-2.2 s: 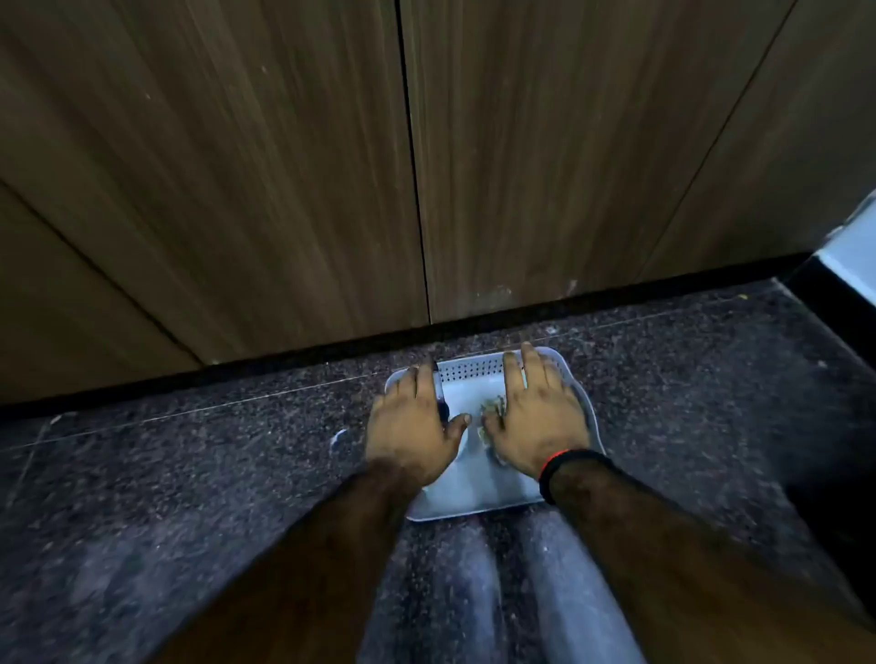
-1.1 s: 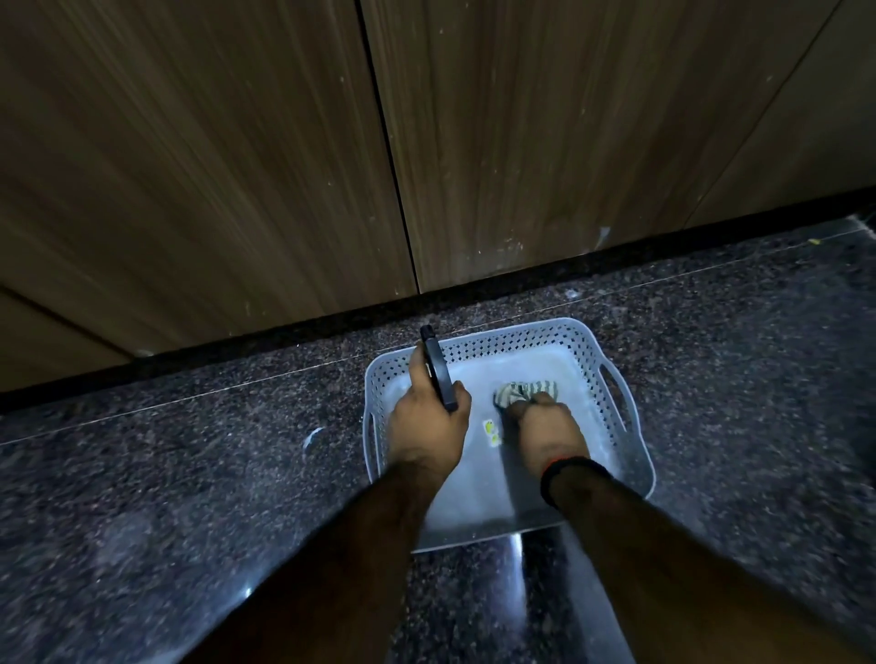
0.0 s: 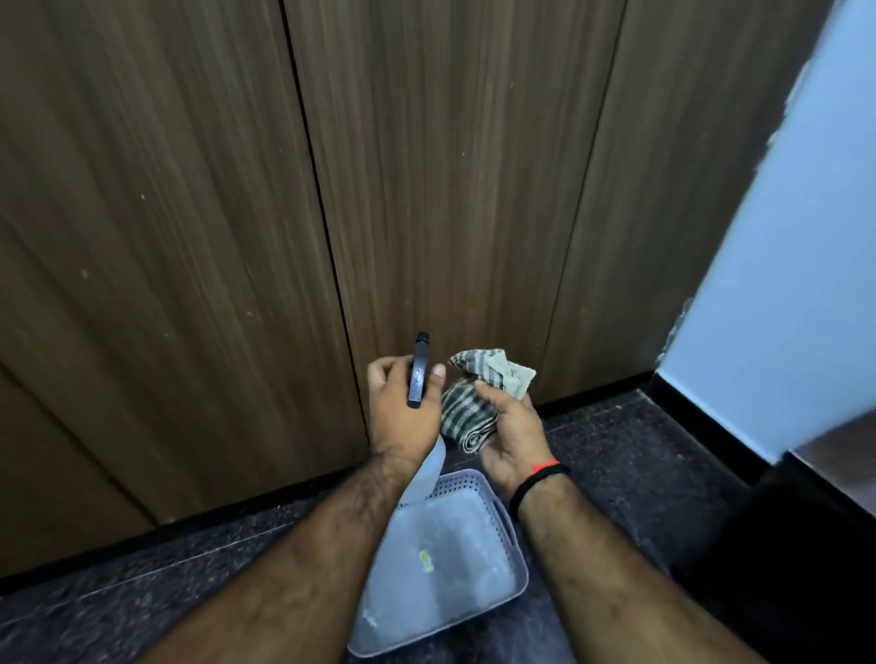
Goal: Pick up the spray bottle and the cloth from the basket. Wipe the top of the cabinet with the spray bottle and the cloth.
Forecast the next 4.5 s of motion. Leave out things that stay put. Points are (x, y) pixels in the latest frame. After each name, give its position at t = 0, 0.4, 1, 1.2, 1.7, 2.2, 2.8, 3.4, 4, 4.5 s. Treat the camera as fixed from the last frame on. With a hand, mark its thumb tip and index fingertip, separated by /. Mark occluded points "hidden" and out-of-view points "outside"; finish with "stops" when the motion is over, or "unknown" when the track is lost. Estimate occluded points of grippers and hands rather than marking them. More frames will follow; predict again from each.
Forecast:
white spray bottle with black nozzle: (422, 435) (496, 446) (801, 502) outside outside outside outside outside outside outside
green and white checked cloth: (482, 394) (577, 392) outside outside outside hidden hidden hidden outside outside
left hand: (436, 365)/(423, 365) (519, 358)/(508, 371) (852, 396)/(817, 405) outside outside unknown
right hand: (469, 390)/(477, 374) (565, 382)/(572, 359) (875, 423)/(866, 394) outside outside unknown

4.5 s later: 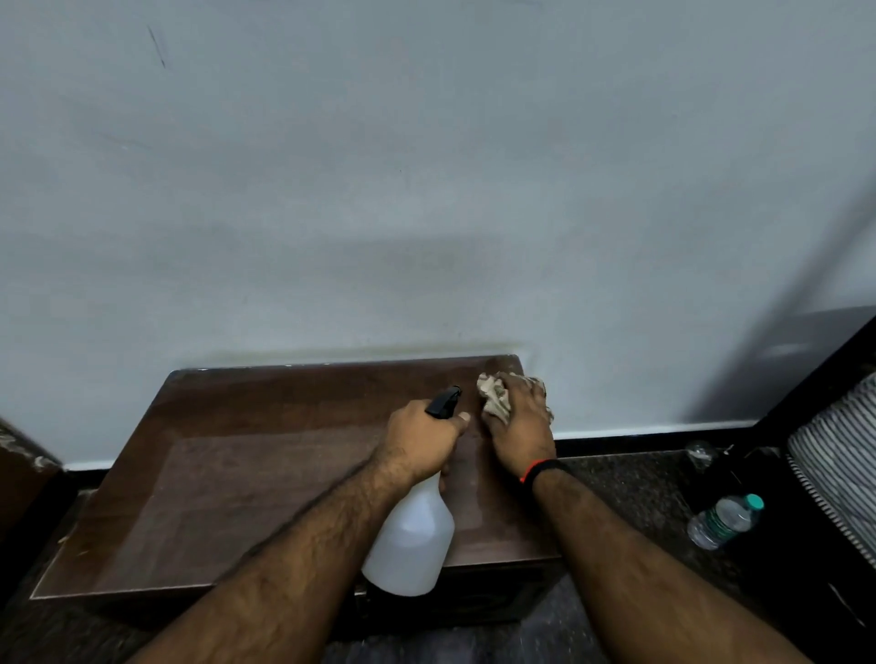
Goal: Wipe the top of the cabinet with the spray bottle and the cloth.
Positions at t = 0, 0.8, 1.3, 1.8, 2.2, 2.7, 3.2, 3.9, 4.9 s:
white spray bottle with black nozzle: (419, 500) (408, 474) (364, 476) (279, 492) (202, 497) (137, 513) (98, 543) (77, 572) (183, 608)
green and white checked cloth: (509, 396) (494, 371) (449, 374) (361, 372) (280, 371) (205, 376) (174, 394) (172, 429) (406, 397)
left hand: (466, 414)/(458, 431) (450, 390)/(443, 412) (404, 392)/(397, 418) (319, 399)/(315, 426) (233, 398)/(237, 418) (166, 411)/(171, 420) (128, 435)/(140, 447) (120, 449)/(128, 467) (247, 496)/(242, 520)
right hand: (488, 415)/(501, 376) (461, 387)/(474, 360) (413, 389)/(428, 361) (322, 406)/(334, 366) (242, 411)/(249, 374) (169, 420)/(179, 380) (138, 457)/(137, 419) (131, 503)/(127, 450) (398, 405)/(404, 377)

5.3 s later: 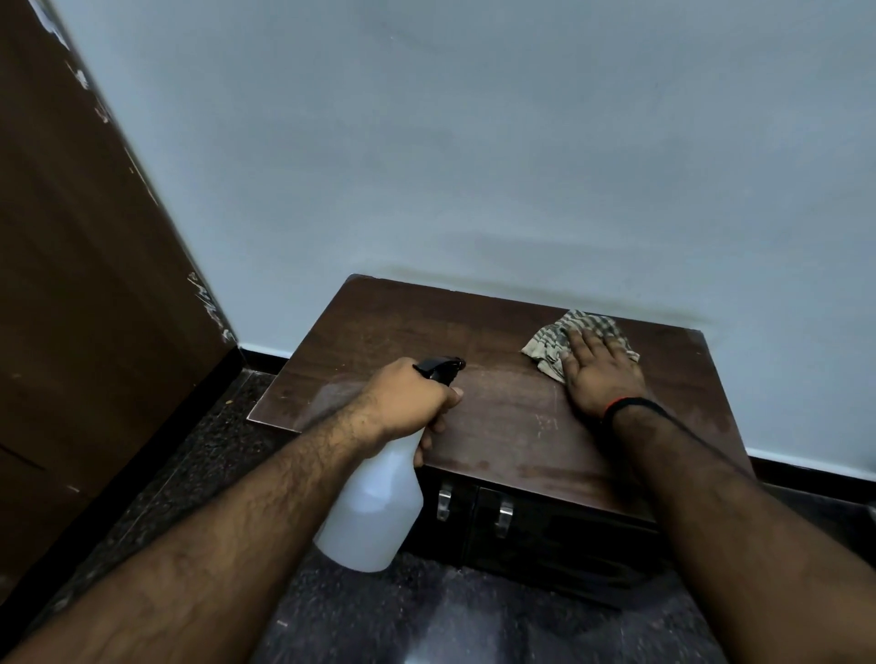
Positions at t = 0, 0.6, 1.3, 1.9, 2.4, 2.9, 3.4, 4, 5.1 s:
white spray bottle with black nozzle: (385, 472) (466, 486) (511, 513) (455, 534) (429, 544) (430, 525) (372, 526) (255, 534) (317, 546)
green and white checked cloth: (575, 344) (586, 355) (669, 382) (673, 385) (673, 384) (641, 385) (512, 372) (370, 367) (407, 401)
left hand: (457, 394)/(447, 409) (534, 415)/(527, 428) (587, 443)/(578, 457) (532, 455)/(522, 470) (506, 457)/(497, 488) (506, 446)/(494, 457) (439, 440)/(429, 460) (320, 439)/(321, 445) (380, 454)/(380, 467)
right hand: (565, 350)/(573, 327) (579, 364)/(585, 338) (666, 392)/(669, 362) (668, 396)/(670, 368) (665, 397)/(668, 367) (629, 401)/(630, 365) (498, 388)/(501, 352) (350, 389)/(352, 354) (393, 431)/(386, 396)

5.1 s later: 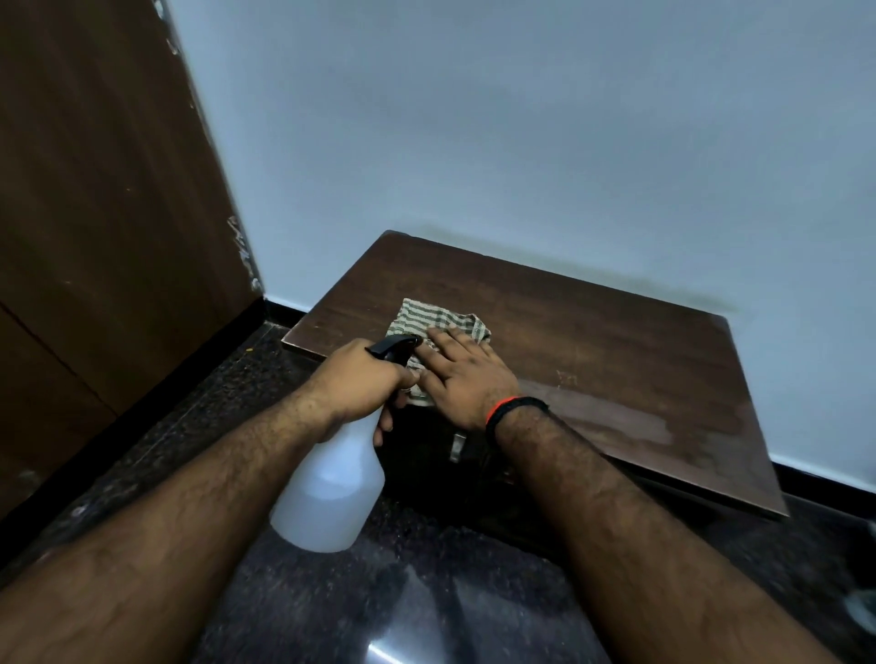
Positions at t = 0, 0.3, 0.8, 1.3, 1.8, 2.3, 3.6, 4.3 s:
white spray bottle with black nozzle: (344, 452) (422, 461) (565, 503) (637, 513) (593, 464) (599, 407) (306, 395) (318, 433)
green and white checked cloth: (435, 341) (518, 365) (667, 416) (730, 425) (700, 357) (697, 328) (480, 286) (563, 311)
left hand: (410, 377)/(407, 391) (495, 391)/(500, 389) (647, 434)/(638, 451) (728, 450)/(720, 448) (675, 398)/(662, 398) (675, 347)/(659, 358) (370, 318)/(369, 322) (400, 355)/(388, 372)
right hand: (420, 365)/(415, 336) (499, 389)/(492, 352) (656, 438)/(646, 394) (715, 443)/(717, 402) (696, 366)/(703, 341) (681, 333)/(689, 312) (469, 295)/(472, 274) (554, 322)/(558, 298)

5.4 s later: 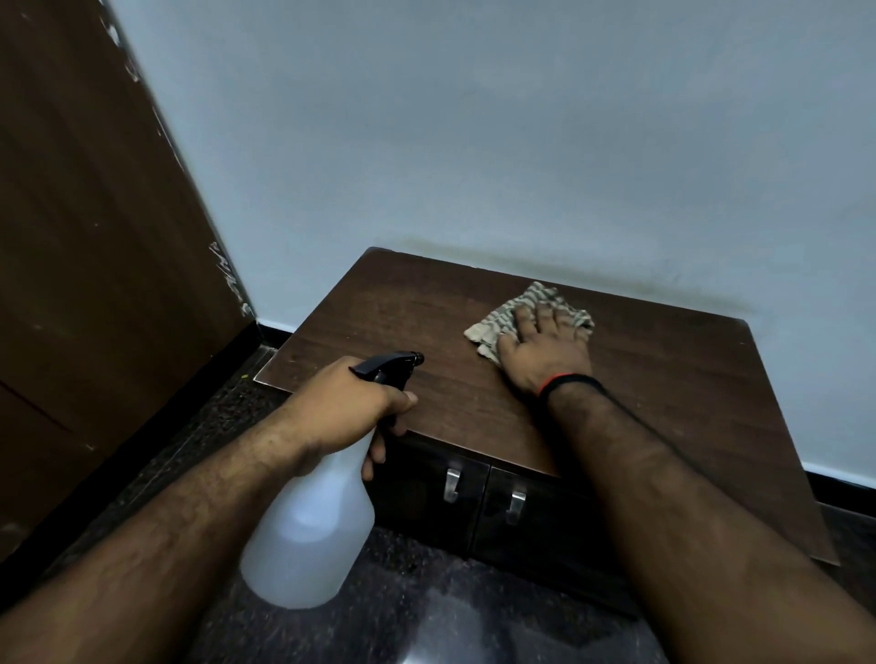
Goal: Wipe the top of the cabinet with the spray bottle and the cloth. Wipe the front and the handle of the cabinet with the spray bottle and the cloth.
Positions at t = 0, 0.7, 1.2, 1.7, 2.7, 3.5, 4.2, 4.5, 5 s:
white spray bottle with black nozzle: (326, 486) (311, 482) (362, 516) (503, 575) (503, 648) (426, 659) (391, 634) (360, 636) (328, 651)
green and white checked cloth: (526, 322) (410, 335) (456, 388) (656, 445) (716, 478) (550, 501) (501, 480) stops
left hand: (412, 396)/(407, 404) (387, 395)/(380, 415) (436, 425)/(443, 428) (586, 484)/(575, 491) (569, 559)/(558, 574) (475, 563)/(475, 578) (426, 549)/(424, 562) (392, 546)/(385, 570) (351, 561)/(349, 583)
right hand: (503, 333)/(522, 305) (392, 361)/(386, 326) (449, 413)/(439, 367) (658, 472)/(636, 415) (712, 492)/(713, 455) (553, 539)/(535, 497) (481, 508)/(479, 474) stops

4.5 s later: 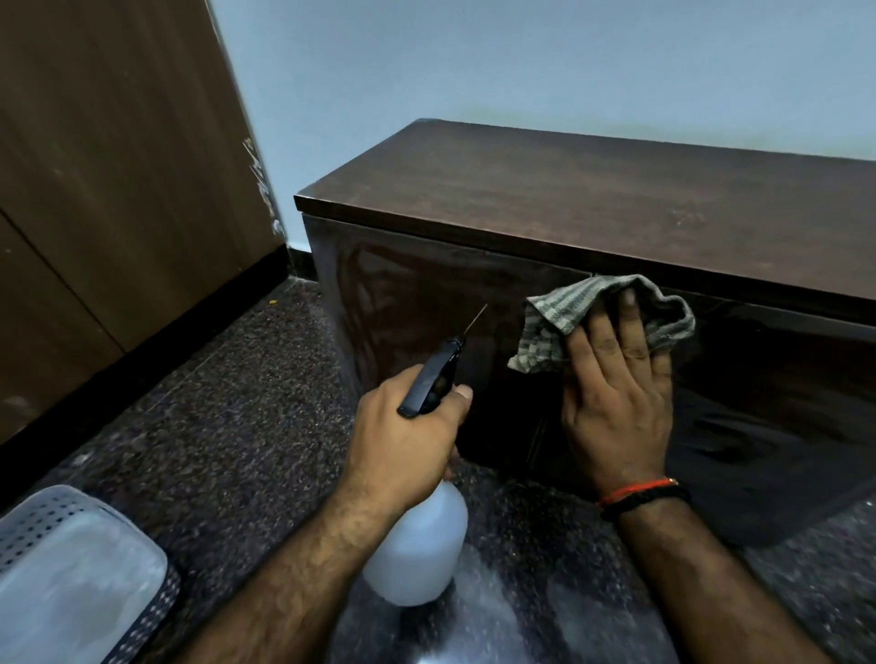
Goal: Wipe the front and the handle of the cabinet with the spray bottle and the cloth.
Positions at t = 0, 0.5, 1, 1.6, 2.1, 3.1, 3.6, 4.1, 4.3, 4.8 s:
white spray bottle with black nozzle: (422, 486) (381, 497) (338, 473) (340, 436) (304, 403) (337, 472) (393, 473) (431, 492) (435, 498) (459, 505)
green and white checked cloth: (597, 322) (599, 321) (521, 304) (442, 275) (366, 258) (400, 410) (435, 352) (483, 308) (518, 288) (532, 333)
left hand: (462, 382)/(451, 412) (411, 394)/(408, 420) (370, 379)/(366, 405) (368, 361)/(368, 369) (322, 335)/(325, 342) (348, 408)/(352, 410) (407, 404)/(411, 408) (450, 413)/(455, 418) (456, 414)/(461, 420) (483, 419)/(485, 428)
right hand: (571, 362)/(574, 313) (568, 364)/(572, 319) (496, 340)/(490, 288) (418, 308)/(404, 250) (346, 288)/(325, 237) (395, 442)/(392, 422) (427, 385)/(403, 347) (478, 347)/(465, 288) (515, 331)/(510, 262) (503, 375)/(503, 326)

